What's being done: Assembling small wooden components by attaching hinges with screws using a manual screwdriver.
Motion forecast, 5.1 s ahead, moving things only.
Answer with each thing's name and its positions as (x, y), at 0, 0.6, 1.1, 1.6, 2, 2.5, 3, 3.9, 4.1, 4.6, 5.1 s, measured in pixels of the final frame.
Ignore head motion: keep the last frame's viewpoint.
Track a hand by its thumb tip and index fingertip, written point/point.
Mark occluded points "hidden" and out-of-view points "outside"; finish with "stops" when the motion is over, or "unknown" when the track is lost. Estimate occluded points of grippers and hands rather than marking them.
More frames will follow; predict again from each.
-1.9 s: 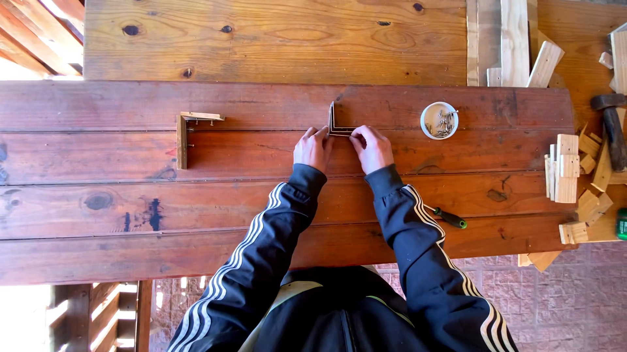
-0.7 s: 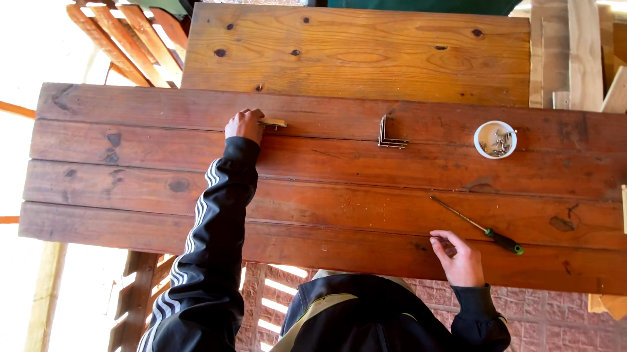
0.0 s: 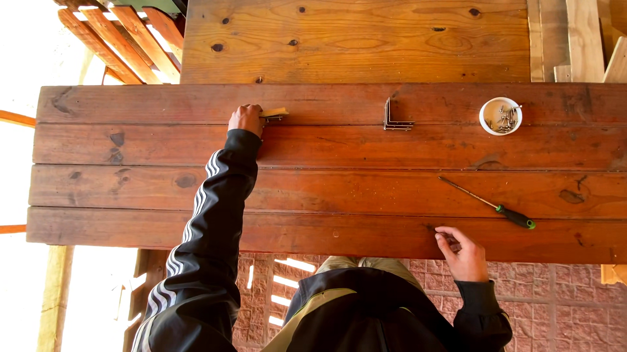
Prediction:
green and black screwdriver: (504, 210) (504, 210) (504, 210) (504, 210) (504, 210) (504, 210) (504, 210) (564, 219) (567, 229) (547, 230) (541, 229)
long wooden piece with holes: hidden (337, 176) (429, 214) (461, 223) (462, 221) (451, 223) (456, 224) stops
short wooden block with metal bracket: (272, 113) (327, 130) (406, 185) (426, 209) (428, 219) (428, 223) (422, 220) (424, 223) (426, 223) stops
left hand: (261, 121)/(260, 113) (330, 146)/(323, 146) (412, 195)/(404, 188) (438, 214)/(429, 204) (442, 225)/(432, 200) (440, 233)/(430, 209) (434, 239)/(428, 200) (435, 239)/(432, 213) stops
right hand: (438, 237)/(437, 230) (396, 222)/(392, 213) (443, 218)/(443, 208) (458, 218)/(455, 209) (461, 215)/(456, 209) (457, 219)/(454, 213) (481, 216)/(479, 208) (574, 226)/(582, 218) (587, 228)/(622, 214) (556, 227)/(594, 224) (537, 220)/(585, 220)

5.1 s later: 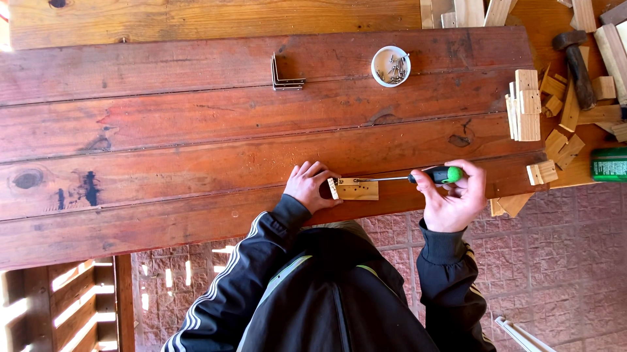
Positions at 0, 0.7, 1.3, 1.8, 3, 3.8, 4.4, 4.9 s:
green and black screwdriver: (417, 177) (413, 178) (409, 179) (402, 181) (406, 176) stops
right hand: (413, 169)/(451, 163) (410, 170)/(446, 164) (406, 171)/(443, 166) (394, 178)/(428, 172) (417, 182)/(440, 160) (418, 180)/(436, 162) (415, 182)/(428, 163) (404, 180)/(416, 161)

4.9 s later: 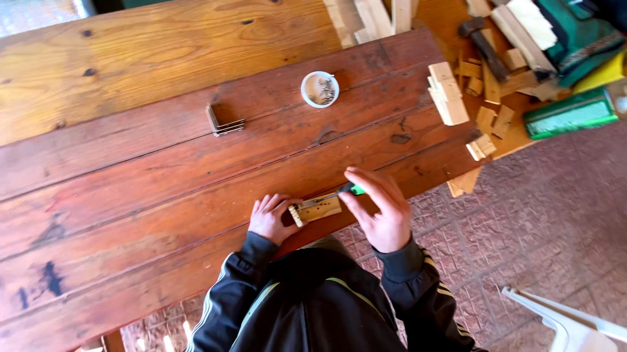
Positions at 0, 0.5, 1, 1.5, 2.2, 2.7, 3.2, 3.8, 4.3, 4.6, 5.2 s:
green and black screwdriver: (343, 191) (307, 196) (303, 197) (292, 215) (309, 218) (287, 199) (306, 216) (315, 221) (306, 223) (303, 222) (288, 222)
right hand: (342, 193)/(345, 174) (338, 198)/(340, 170) (353, 198)/(342, 180) (346, 225)/(335, 213) (349, 234)/(355, 221) (327, 204)/(327, 174) (350, 228)/(356, 222) (354, 232)/(363, 227) (348, 230)/(352, 225) (349, 232)/(352, 228) (341, 232)/(338, 233)

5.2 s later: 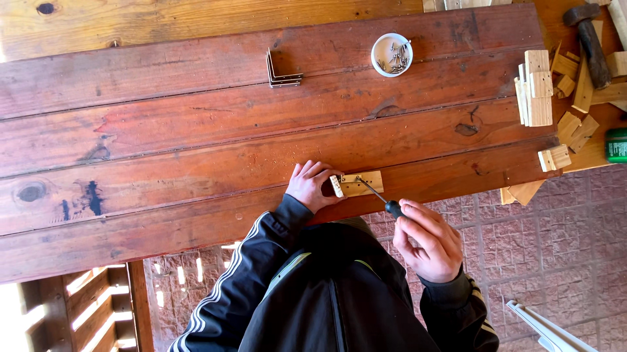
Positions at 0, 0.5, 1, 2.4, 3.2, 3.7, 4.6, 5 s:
green and black screwdriver: (392, 206) (396, 207) (406, 208) (426, 169) (436, 142) (436, 142) (444, 129) (472, 148)
small metal screw: (359, 178) (358, 178) (359, 178) (359, 178) (362, 176) (397, 80) hidden hidden
right hand: (398, 218)/(396, 219) (404, 223)/(412, 219) (409, 222)/(423, 203) (428, 177)/(437, 169) (363, 175)/(364, 172) (398, 78)/(404, 78) (452, 140)/(456, 123) (486, 149)/(493, 143)

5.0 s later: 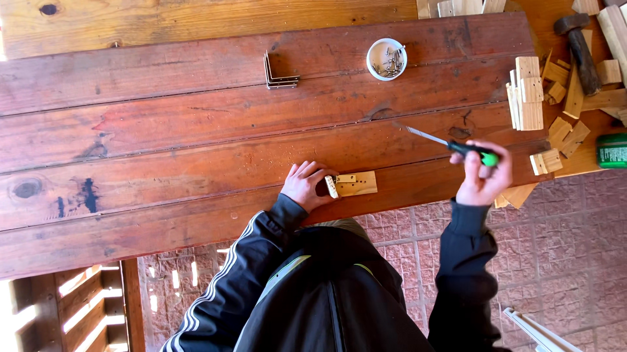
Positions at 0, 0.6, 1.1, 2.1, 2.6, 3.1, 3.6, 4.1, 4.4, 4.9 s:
green and black screwdriver: (455, 146) (395, 174) (381, 171) (346, 163) (339, 161) (349, 160) (345, 163) (359, 165) (366, 162) (350, 164)
right hand: (474, 151)/(481, 145) (409, 175)/(413, 159) (393, 173)/(395, 156) (370, 177)/(366, 151) (357, 176)/(358, 154) (371, 173)/(367, 155) (361, 193)/(351, 162) (364, 175)/(368, 151) (363, 164)/(377, 162) (357, 178)/(363, 150)

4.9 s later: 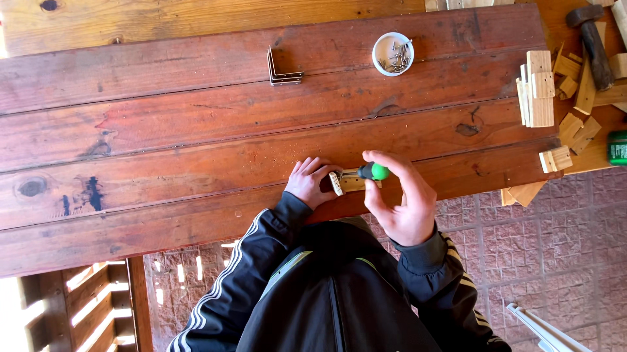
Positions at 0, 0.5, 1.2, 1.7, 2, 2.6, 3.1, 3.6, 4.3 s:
green and black screwdriver: (365, 172) (381, 171) (377, 178) (420, 148) (405, 160) stops
small metal screw: hidden (343, 174) (343, 178) (343, 176) (343, 176) (344, 173) (369, 141) hidden hidden
right hand: (366, 179)/(374, 151) (394, 175)/(403, 144) (380, 182)/(398, 164) (444, 158)/(457, 153) (417, 176)/(422, 155) (345, 179)/(344, 171) (375, 138)/(376, 138) (419, 69)/(407, 76) (376, 200)/(370, 165)

